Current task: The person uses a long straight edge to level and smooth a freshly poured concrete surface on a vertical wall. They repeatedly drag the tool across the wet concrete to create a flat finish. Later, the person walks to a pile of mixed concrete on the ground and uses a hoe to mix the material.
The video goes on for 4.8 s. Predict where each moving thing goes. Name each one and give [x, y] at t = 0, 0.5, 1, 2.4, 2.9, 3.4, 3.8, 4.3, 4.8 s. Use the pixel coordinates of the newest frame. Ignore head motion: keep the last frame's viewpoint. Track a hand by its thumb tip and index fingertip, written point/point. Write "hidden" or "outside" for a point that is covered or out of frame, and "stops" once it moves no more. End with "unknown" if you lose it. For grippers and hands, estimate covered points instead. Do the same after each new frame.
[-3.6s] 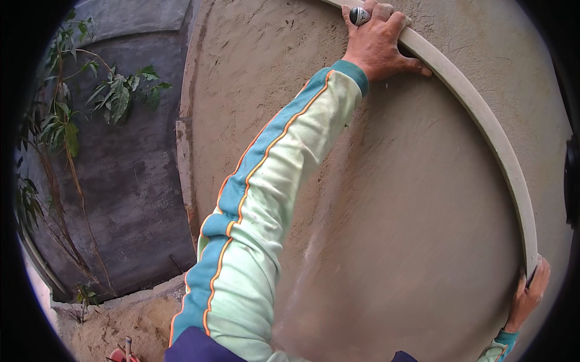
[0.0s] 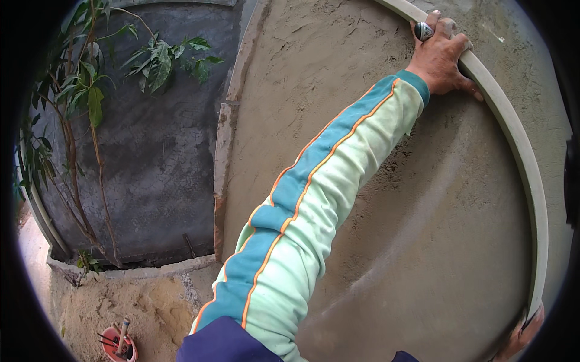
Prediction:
long white straight edge: [494, 95] [478, 66] [440, 114] [526, 71] [478, 74] [403, 154] [358, 235] [353, 295] [405, 332]
left hand: [471, 85]/[461, 36] [456, 63]/[440, 19] [429, 131]/[420, 83] [465, 23]/outside [449, 69]/[431, 26] [396, 166]/[385, 123] [352, 238]/[343, 212] [331, 285]/[320, 261] [333, 293]/[321, 263]

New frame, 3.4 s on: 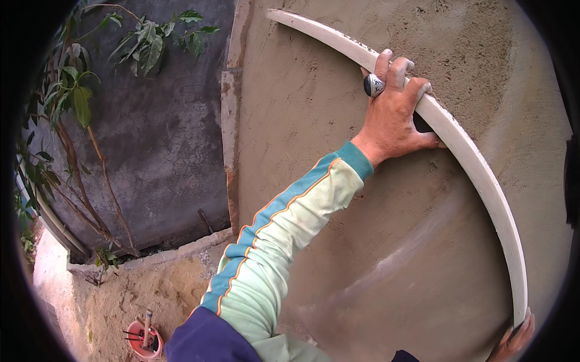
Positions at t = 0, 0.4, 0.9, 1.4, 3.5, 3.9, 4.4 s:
long white straight edge: [444, 125] [391, 213] [383, 276] [431, 317] [465, 88] [407, 178] [355, 250]
left hand: [437, 139]/[428, 89] [385, 217]/[377, 188] [359, 264]/[349, 239] [362, 274]/[350, 241] [456, 105]/[438, 52] [399, 185]/[391, 153] [355, 249]/[342, 232]
right hand: [516, 320]/[527, 311] [491, 335]/[498, 326] [479, 351]/[483, 342] [480, 352]/[483, 349] unknown

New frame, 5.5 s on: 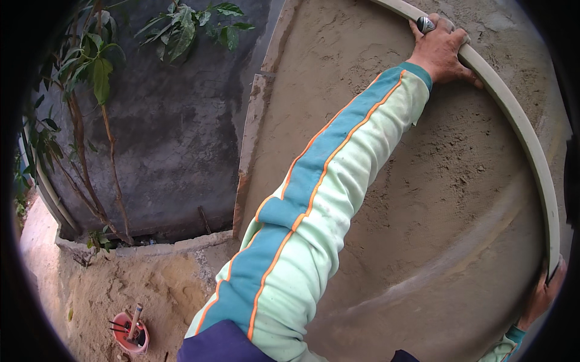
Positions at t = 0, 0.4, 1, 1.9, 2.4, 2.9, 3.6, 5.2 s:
long white straight edge: [494, 81] [442, 148] [368, 251] [481, 163] hidden [525, 140] [426, 266] hidden
left hand: [477, 89]/[464, 43] [442, 167]/[438, 132] [363, 249]/[357, 230] [482, 189]/[492, 150] unknown

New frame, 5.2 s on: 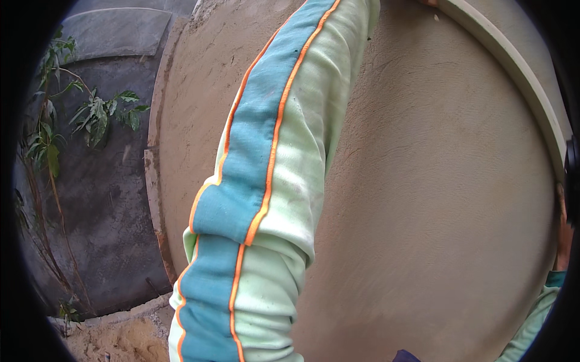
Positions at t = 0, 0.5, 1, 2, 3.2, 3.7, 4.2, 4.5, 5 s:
long white straight edge: [507, 59] [464, 110] [314, 231] [219, 345] [166, 316] [193, 340] outside outside outside
left hand: [428, 3]/outside [414, 82]/[403, 25] [344, 235]/[336, 191] [238, 359]/[227, 336] outside outside outside outside [197, 361]/[192, 359]

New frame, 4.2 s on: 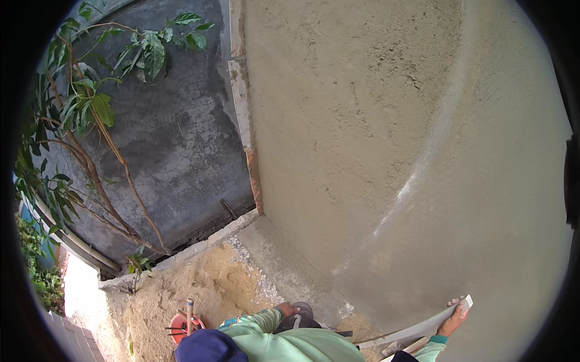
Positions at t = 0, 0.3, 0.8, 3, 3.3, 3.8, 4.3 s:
long white straight edge: [417, 331] [446, 317] [421, 331] [421, 331] hidden hidden hidden
left hand: [299, 310]/[289, 308] [294, 308]/[286, 311] [291, 286]/[282, 283] [556, 253]/[561, 221] unknown
right hand: [462, 303]/[462, 297] [465, 308]/[468, 308] [391, 343]/[393, 345] outside outside outside unknown

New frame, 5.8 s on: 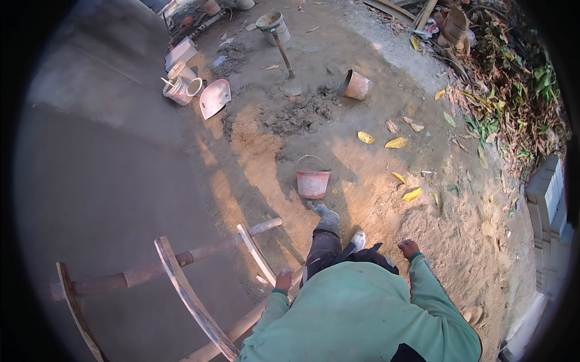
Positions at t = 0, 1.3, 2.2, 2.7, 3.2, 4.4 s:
wooden-handled hoe: [285, 61] [285, 61] [284, 68] [284, 63] [272, 57] [313, 73]
dry brown leaf: [270, 67] [270, 67] [270, 67] [270, 67] [264, 66] [284, 25]
left hand: [292, 270]/[290, 270] [334, 136]/[334, 142] [272, 34]/[268, 43] [262, 41]/[255, 47] [252, 39]/[249, 47] [329, 30]/[330, 38]
right hand: [398, 248]/[398, 246] [413, 86]/[413, 89] [347, 24]/[347, 24] [297, 36]/[298, 38] [277, 70]/[275, 70] [301, 58]/[302, 58]

